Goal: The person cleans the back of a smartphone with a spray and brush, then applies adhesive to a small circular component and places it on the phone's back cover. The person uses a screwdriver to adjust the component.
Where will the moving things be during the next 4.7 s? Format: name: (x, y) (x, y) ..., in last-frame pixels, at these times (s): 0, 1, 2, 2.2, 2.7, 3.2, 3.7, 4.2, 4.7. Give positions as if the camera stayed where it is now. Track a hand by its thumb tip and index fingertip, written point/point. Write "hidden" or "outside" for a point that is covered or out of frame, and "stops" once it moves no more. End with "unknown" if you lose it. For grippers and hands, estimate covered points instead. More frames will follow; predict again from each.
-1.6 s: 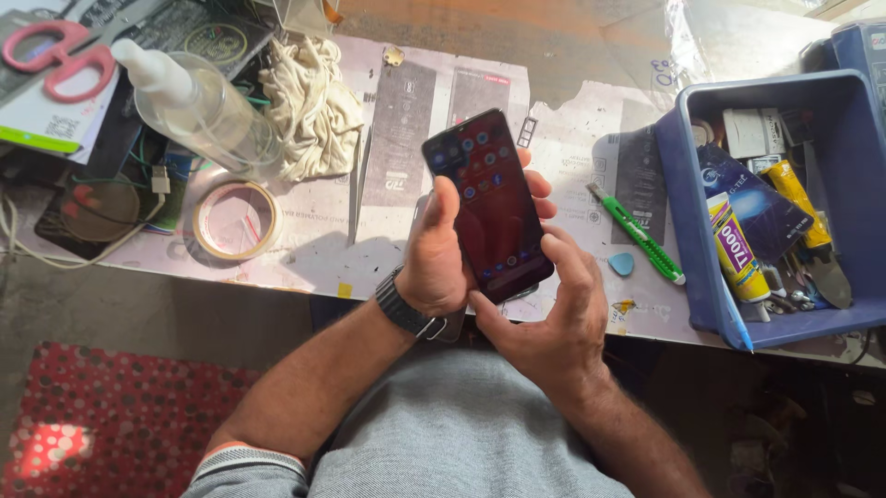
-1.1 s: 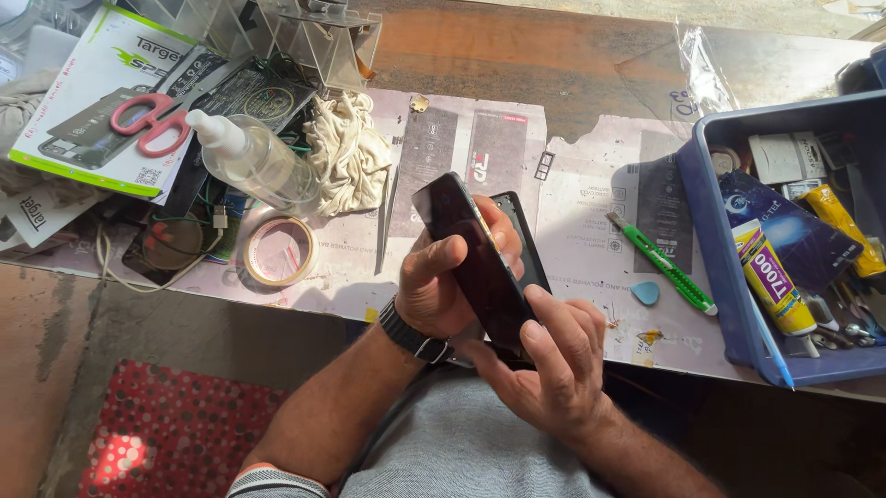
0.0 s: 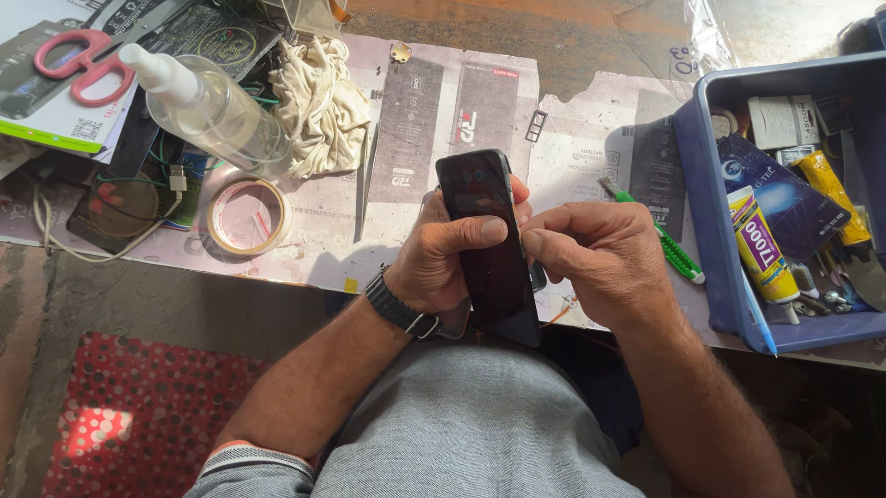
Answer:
black smartphone with exposed battery: (489, 246) (520, 285) (522, 276) (520, 274) (517, 268) (518, 268) (521, 247) (540, 236) (511, 177)
left hand: (496, 224)/(517, 188) (536, 276)/(552, 235) (540, 266)/(554, 228) (540, 260)/(554, 222) (541, 256)/(554, 217) (544, 258)/(554, 221) (525, 213)/(544, 203) (493, 168)/(538, 169) (448, 242)/(412, 185)
right hand: (533, 237)/(525, 237) (563, 283)/(553, 278) (567, 276)/(558, 265) (565, 274)/(554, 262) (565, 272)/(553, 257) (567, 273)/(558, 263) (586, 269)/(558, 255) (579, 258)/(556, 245) (533, 193)/(519, 187)

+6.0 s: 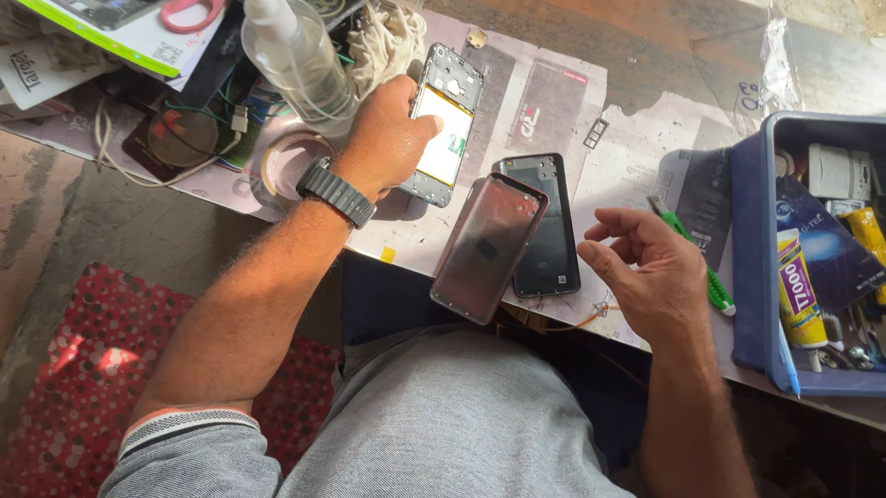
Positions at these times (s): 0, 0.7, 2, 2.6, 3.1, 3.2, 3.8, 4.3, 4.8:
black smartphone with exposed battery: (442, 125) (456, 144) (455, 162) stops
red phone back cover: (489, 249) (494, 240) (561, 232) (545, 218) (544, 218) (543, 217) (539, 219) (560, 232) (563, 261)
left hand: (439, 121)/(432, 112) (452, 139)/(431, 121) (550, 226)/(552, 188) (535, 217)/(564, 214) (537, 220)/(564, 212) (536, 219)/(563, 210) (529, 212)/(562, 204) (535, 157)/(544, 152) (546, 194)/(546, 197)
right hand: (585, 248)/(602, 215) (535, 216)/(555, 190) (598, 197)/(631, 165) (574, 173)/(571, 170) (576, 172)/(573, 169) (578, 170)/(572, 168) (576, 178)/(572, 167) (582, 245)/(575, 234) (578, 275)/(572, 261)

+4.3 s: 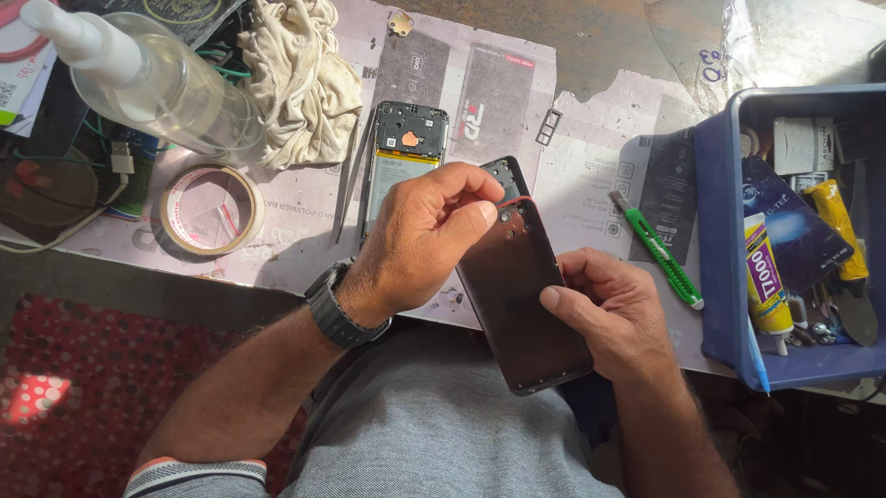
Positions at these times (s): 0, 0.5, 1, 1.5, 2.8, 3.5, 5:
red phone back cover: (523, 296) (528, 321) (533, 334) (547, 348) (540, 350) (526, 332) (484, 322)
left hand: (486, 210)/(497, 197) (504, 245)/(504, 248) (513, 259)/(519, 259) (527, 277)/(536, 271) (513, 272)/(531, 273) (506, 302)/(522, 273) (480, 290)/(495, 258)
right hand: (550, 292)/(542, 277) (548, 322)/(542, 305) (550, 334)/(544, 319) (564, 345)/(560, 330) (559, 346)/(553, 331) (559, 335)/(557, 310) (506, 275)/(515, 255)

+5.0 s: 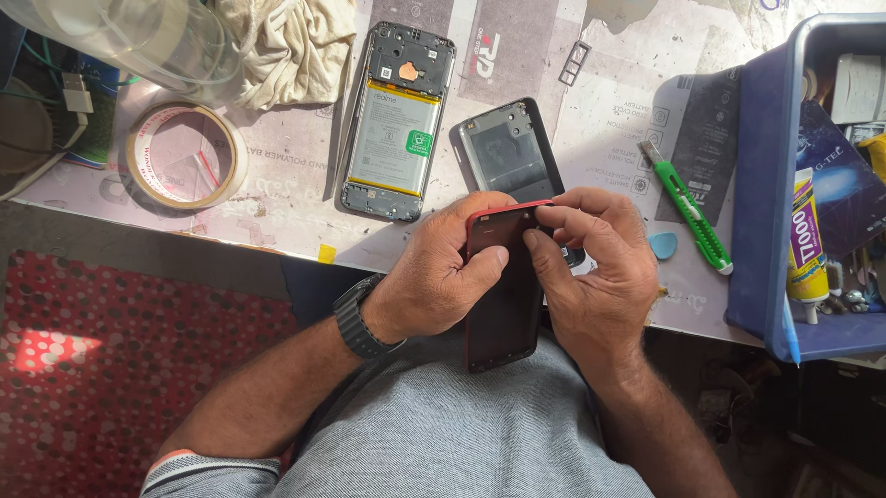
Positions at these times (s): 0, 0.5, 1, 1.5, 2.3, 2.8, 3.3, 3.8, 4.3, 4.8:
red phone back cover: (504, 288) (500, 292) (501, 298) (496, 302) (480, 282) (516, 234) (545, 205) (532, 209) (494, 218) (494, 218)
left hand: (499, 252)/(516, 216) (496, 261)/(518, 228) (497, 268)/(516, 239) (494, 266)/(511, 241) (498, 270)/(538, 227) (527, 212)/(578, 184) (436, 260)/(411, 201) (135, 107)/outside (353, 214)/(294, 155) (493, 239)/(516, 204)
right hand: (530, 234)/(541, 212) (529, 244)/(540, 223) (538, 237)/(566, 208) (534, 237)/(539, 213) (533, 326)/(513, 306) (584, 305)/(601, 262) (573, 251)/(587, 231) (533, 250)/(557, 249) (521, 300)/(533, 294) outside

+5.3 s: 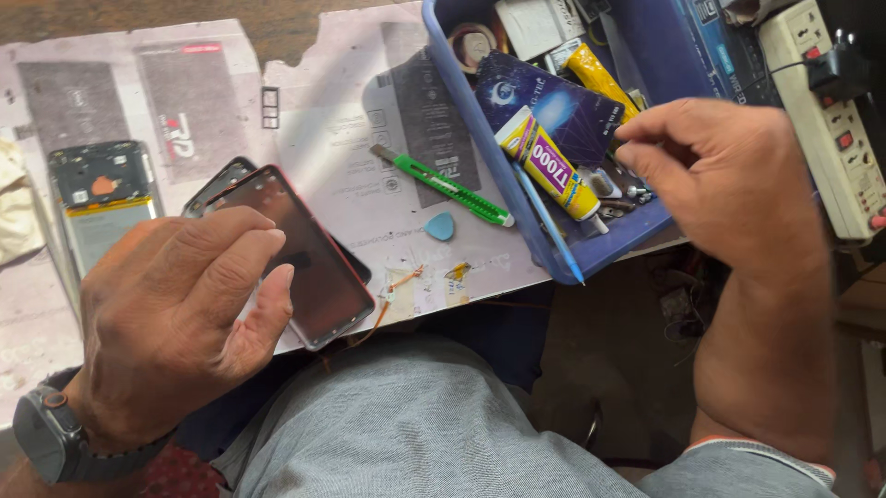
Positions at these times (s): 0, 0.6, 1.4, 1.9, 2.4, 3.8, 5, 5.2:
clear spray bottle: outside outside outside outside outside (123, 251) (338, 330) (289, 378)
blue toothbrush: hidden hidden (648, 152) (601, 97) outside (192, 354) stops
left hand: (281, 268)/(273, 233) (444, 168)/(457, 128) (388, 212)/(394, 171) (19, 341)/outside outside outside (273, 456)/(244, 317) (323, 453)/(302, 332)
right hand: (628, 151)/(631, 128) (587, 178)/(605, 151) (633, 164)/(658, 150) (540, 115)/(554, 121) outside (257, 345)/(290, 181) (312, 394)/(331, 216) (248, 453)/(280, 277)

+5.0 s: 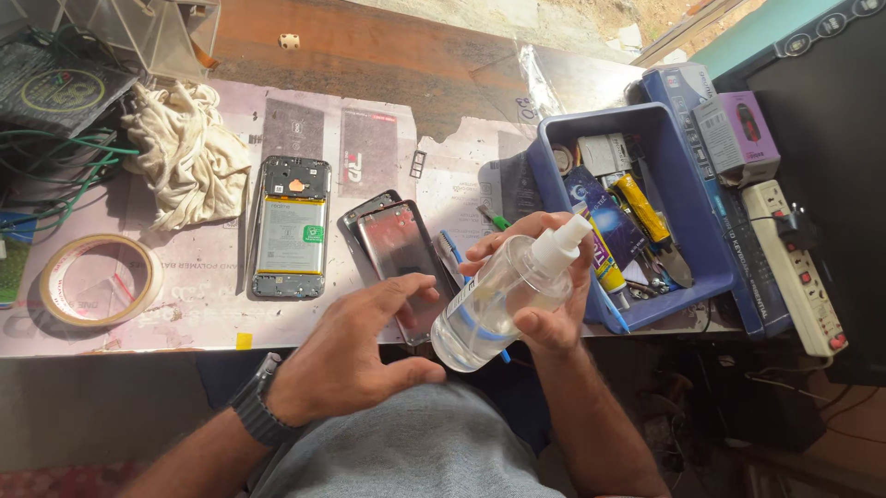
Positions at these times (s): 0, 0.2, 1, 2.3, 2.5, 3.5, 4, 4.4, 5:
red phone back cover: (406, 268) (406, 268) (410, 215) (392, 283) (391, 284) (352, 294) (358, 303) (366, 307) (362, 300)
clear spray bottle: (504, 299) (492, 314) (508, 274) (476, 267) (474, 260) (484, 131) (477, 134) stops
blue toothbrush: (464, 274) (464, 274) (464, 274) (464, 274) (464, 274) (464, 274) (441, 263) (399, 244) (378, 236)
left hand: (442, 380)/(434, 280) (468, 392)/(463, 303) (421, 241)/(374, 186) (372, 265)/(415, 245) (370, 265)/(412, 240) (315, 249)/(375, 252) (327, 262)/(379, 246) (336, 266)/(387, 244) (332, 260)/(369, 213)
right hand: (516, 318)/(543, 216) (476, 344)/(547, 230) (465, 266)/(485, 173) (446, 273)/(446, 191) (444, 264)/(446, 188) (452, 150)/(549, 80) (464, 279)/(478, 277) (455, 286)/(450, 260) (433, 287)/(426, 258)

